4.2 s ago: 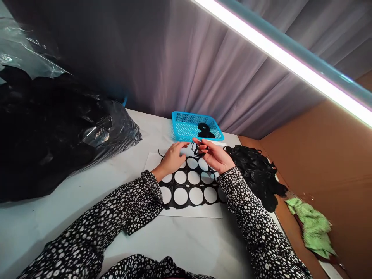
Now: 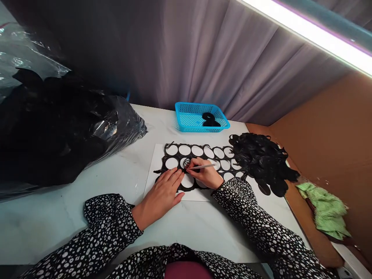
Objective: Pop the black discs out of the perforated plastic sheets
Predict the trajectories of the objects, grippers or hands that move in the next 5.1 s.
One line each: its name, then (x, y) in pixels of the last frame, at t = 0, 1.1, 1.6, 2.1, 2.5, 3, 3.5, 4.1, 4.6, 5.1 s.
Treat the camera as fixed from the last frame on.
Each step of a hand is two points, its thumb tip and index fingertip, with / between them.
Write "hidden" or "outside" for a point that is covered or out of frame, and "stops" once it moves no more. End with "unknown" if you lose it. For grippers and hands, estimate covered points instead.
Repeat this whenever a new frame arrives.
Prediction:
white craft knife: (201, 167) (217, 162) (208, 169) (188, 164) (186, 166) (218, 139) (207, 185) (200, 207) (242, 151) (184, 186)
black perforated plastic sheet: (198, 163) (200, 164) (200, 164) (198, 166) (198, 165) (192, 168) (199, 166) (200, 165) (195, 166) (201, 167)
bundle of black rings: hidden (195, 172) (190, 180) hidden hidden hidden hidden hidden hidden hidden
left hand: (184, 191)/(185, 175) (188, 167)/(190, 158) (177, 172)/(181, 168) (170, 190)/(174, 180) (169, 189)/(175, 180) (167, 187)/(175, 180) (178, 202)/(185, 190) (176, 200)/(184, 191) (172, 202)/(183, 191) (166, 206)/(168, 193)
right hand: (187, 170)/(192, 172) (199, 165)/(205, 170) (200, 169)/(205, 171) (171, 172)/(177, 172) (171, 171)/(175, 173) (211, 139)/(210, 141) (189, 187)/(195, 190) (186, 190)/(188, 195) (223, 147)/(226, 152) (170, 190)/(175, 193)

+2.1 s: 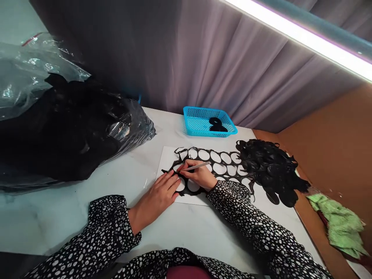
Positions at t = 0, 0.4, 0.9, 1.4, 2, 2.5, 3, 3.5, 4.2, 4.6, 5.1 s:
white craft knife: (196, 167) (194, 169) (226, 144) (214, 188) (207, 211) (251, 157) (192, 189) (190, 204) (245, 178) (246, 192) (256, 196)
black perforated plastic sheet: (206, 169) (206, 168) (199, 171) (207, 169) (207, 169) (203, 170) (208, 171) (208, 171) (201, 173) (219, 161) (219, 161)
bundle of black rings: hidden hidden hidden hidden hidden hidden hidden hidden (220, 176) (214, 197) (230, 199)
left hand: (177, 191)/(182, 182) (177, 191)/(182, 182) (175, 188)/(183, 182) (185, 204)/(192, 192) (183, 202)/(191, 194) (180, 203)/(191, 194) (173, 208)/(175, 194) (170, 207)/(174, 196) (176, 197)/(183, 184) (209, 188)/(209, 180) (225, 196)/(232, 176)
right hand: (179, 173)/(185, 174) (179, 173)/(183, 175) (219, 143)/(217, 145) (197, 189)/(203, 193) (193, 193)/(194, 198) (231, 152)/(233, 157) (177, 191)/(183, 195) (175, 195)/(177, 199) (221, 173)/(227, 178) (228, 194)/(230, 196) (248, 209)/(245, 205)

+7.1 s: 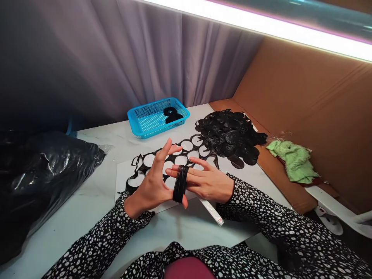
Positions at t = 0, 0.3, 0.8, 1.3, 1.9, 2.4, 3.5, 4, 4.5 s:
white craft knife: (211, 211) (209, 202) (209, 161) (207, 175) (204, 156) (210, 152) (254, 103) (223, 135) (204, 178)
black perforated plastic sheet: (173, 160) (173, 160) (173, 160) (173, 160) (173, 160) (173, 160) (215, 140) (208, 151) hidden
bundle of black rings: (180, 184) (175, 180) (181, 173) (173, 171) (170, 153) (164, 109) (166, 117) stops
left hand: (191, 210)/(169, 141) (183, 169)/(171, 136) (194, 187)/(174, 136) (178, 161)/(175, 144) (169, 147)/(171, 140) (173, 98)/(171, 97) outside outside unknown
right hand: (190, 182)/(178, 186) (189, 215)/(194, 213) (202, 173)/(204, 171) (194, 200)/(200, 193) (187, 164)/(194, 164) (191, 157)/(196, 159) (226, 101)/(230, 112) (202, 141)/(209, 145) (169, 158)/(163, 155)

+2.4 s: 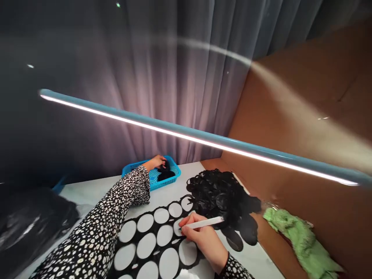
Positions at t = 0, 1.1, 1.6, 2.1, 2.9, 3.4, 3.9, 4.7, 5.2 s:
white craft knife: (203, 223) (237, 172) (213, 202) (184, 268) (175, 232) (181, 224) outside (242, 232) outside
black perforated plastic sheet: (156, 241) (208, 198) (206, 206) hidden hidden hidden hidden hidden hidden
black plastic sheet with discs: hidden hidden outside hidden (130, 256) (110, 245) outside outside outside
left hand: (172, 158)/(171, 157) outside outside unknown
right hand: (181, 228)/(188, 231) (213, 168)/(219, 178) (194, 208)/(201, 213) (149, 232)/(147, 225) (165, 227)/(165, 218) (171, 212)/(176, 211) (206, 245)/(208, 246) (222, 218)/(214, 217) outside

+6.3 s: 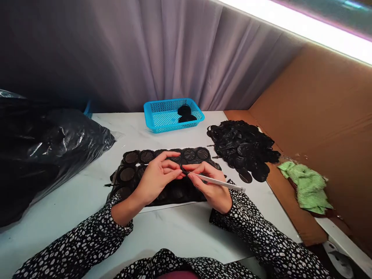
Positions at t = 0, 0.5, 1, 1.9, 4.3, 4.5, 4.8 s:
white craft knife: (217, 182) (215, 184) (194, 212) (254, 163) hidden hidden (259, 188)
right hand: (190, 174)/(192, 178) (188, 176)/(190, 180) (182, 181)/(180, 186) (231, 144)/(225, 146) unknown

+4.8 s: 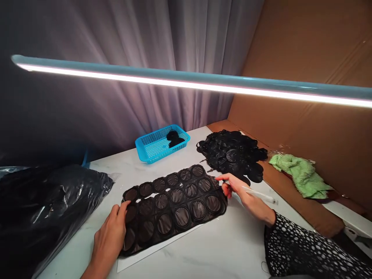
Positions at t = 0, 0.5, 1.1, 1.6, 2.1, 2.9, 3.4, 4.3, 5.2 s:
white craft knife: (253, 192) (229, 187) (228, 199) (228, 231) (227, 200) (216, 179) (214, 179) (209, 166) (205, 165)
black plastic sheet with discs: (173, 207) (169, 205) (163, 210) (164, 210) (163, 211) (163, 212) (163, 210) (163, 213) hidden
left hand: (123, 215)/(128, 205) (152, 220)/(156, 208) (209, 244)/(213, 218) (210, 244)/(213, 218) (209, 242)/(213, 218) (209, 222)/(205, 197) (207, 222)/(205, 198) (201, 201)/(196, 183) unknown
right hand: (228, 178)/(216, 182) (209, 193)/(214, 194) (213, 209)/(217, 211) (214, 216)/(216, 220) (213, 208)/(221, 212) (205, 185)/(209, 188) (202, 190)/(205, 191) (199, 170)/(202, 173) (195, 175)/(197, 176)

